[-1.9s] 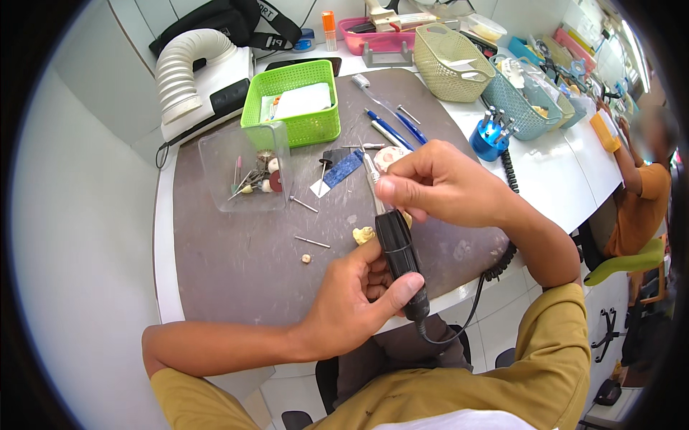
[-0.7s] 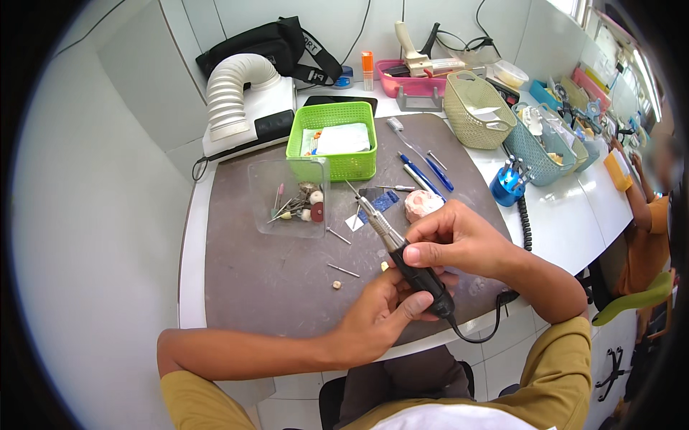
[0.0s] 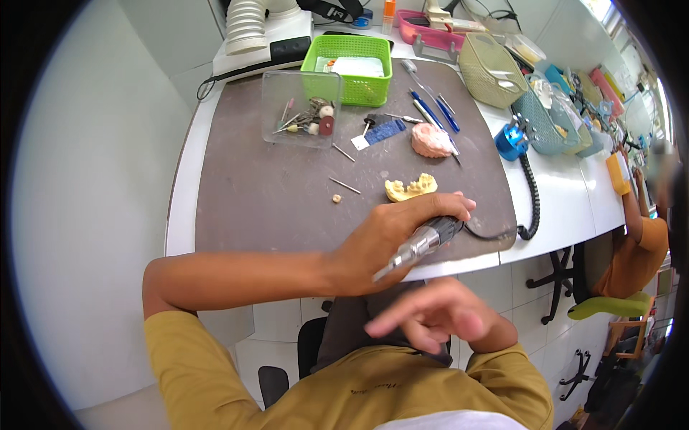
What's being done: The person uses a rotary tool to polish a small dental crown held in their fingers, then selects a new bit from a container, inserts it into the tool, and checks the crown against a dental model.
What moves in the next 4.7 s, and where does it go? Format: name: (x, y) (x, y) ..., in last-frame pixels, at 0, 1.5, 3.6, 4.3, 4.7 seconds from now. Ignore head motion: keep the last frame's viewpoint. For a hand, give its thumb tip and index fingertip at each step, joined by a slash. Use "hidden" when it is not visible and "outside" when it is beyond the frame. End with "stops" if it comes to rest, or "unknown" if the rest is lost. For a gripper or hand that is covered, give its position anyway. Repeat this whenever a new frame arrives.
black and silver rotary handpiece: (427, 239) (476, 308) (461, 311) (466, 311) (458, 311)
small ivory dental crown: (336, 199) (391, 246) (383, 253) stops
left hand: (438, 243)/(459, 215) (382, 249)/(382, 229) (374, 258)/(374, 247) (371, 257)/(368, 250) (374, 259)/(368, 251)
right hand: (491, 321)/(373, 319) (420, 275)/(437, 263) (404, 286)/(419, 269) (411, 290)/(423, 271) (402, 284)/(416, 269)

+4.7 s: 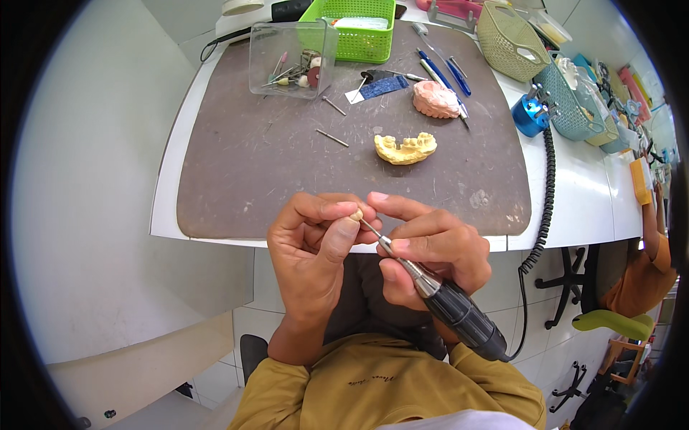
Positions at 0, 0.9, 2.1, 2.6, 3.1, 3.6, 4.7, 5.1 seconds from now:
black and silver rotary handpiece: (446, 301) (445, 302) (435, 306) (431, 308) (459, 245) (458, 242) (466, 287) (441, 308)
left hand: (349, 222)/(344, 211) (350, 223)/(345, 215) (348, 225)/(340, 222) (347, 224)/(341, 223) (359, 223)/(348, 210) (354, 219)/(355, 209) (342, 215)/(345, 197) (346, 217)/(341, 207)
right hand: (380, 257)/(397, 239) (368, 259)/(399, 247) (360, 255)/(388, 241) (357, 258)/(385, 245) (371, 237)/(401, 186) (382, 212)/(389, 190) (395, 238)/(398, 204) (373, 255)/(401, 248)

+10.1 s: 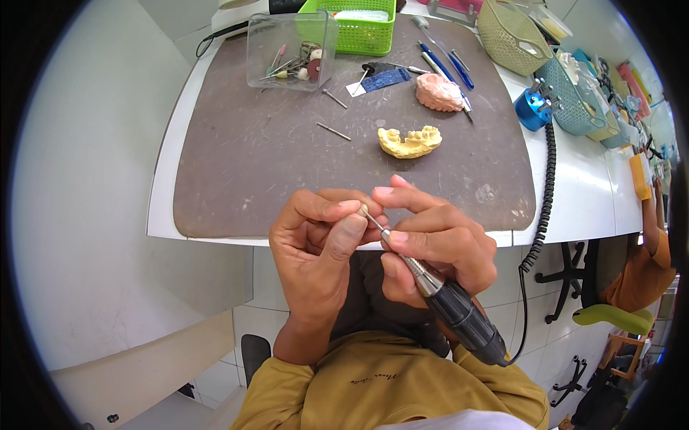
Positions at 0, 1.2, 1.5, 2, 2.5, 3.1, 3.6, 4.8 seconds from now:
black and silver rotary handpiece: (446, 300) (452, 309) (447, 306) (445, 303) (445, 303) (444, 305) (447, 304) (484, 262)
right hand: (373, 247)/(393, 236) (381, 267)/(413, 258) (371, 253)/(405, 246) (369, 252)/(400, 242) (367, 252)/(395, 240) (369, 252)/(395, 242) (368, 251)/(394, 241) (410, 216)/(433, 191)

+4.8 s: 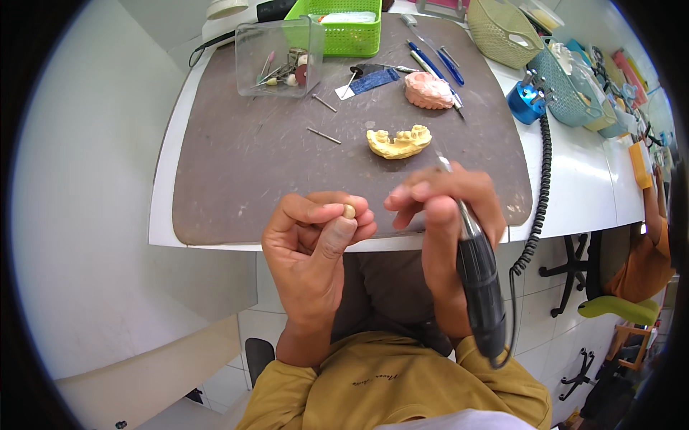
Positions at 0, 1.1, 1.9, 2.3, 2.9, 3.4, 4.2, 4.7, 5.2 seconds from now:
black and silver rotary handpiece: (475, 261) (445, 302) (441, 301) stops
left hand: (345, 218)/(333, 212) (339, 216)/(342, 198) (342, 213)/(342, 197) (348, 215)/(339, 196) (346, 215)/(341, 198) (341, 215)/(342, 202) (338, 217)/(339, 204) stops
right hand: (398, 217)/(421, 191) (375, 252)/(413, 237) (370, 252)/(406, 238) (372, 253)/(407, 240) (372, 253)/(408, 240) (365, 255)/(402, 239) (363, 258)/(397, 240) (363, 258)/(396, 240) (365, 263)/(399, 247)

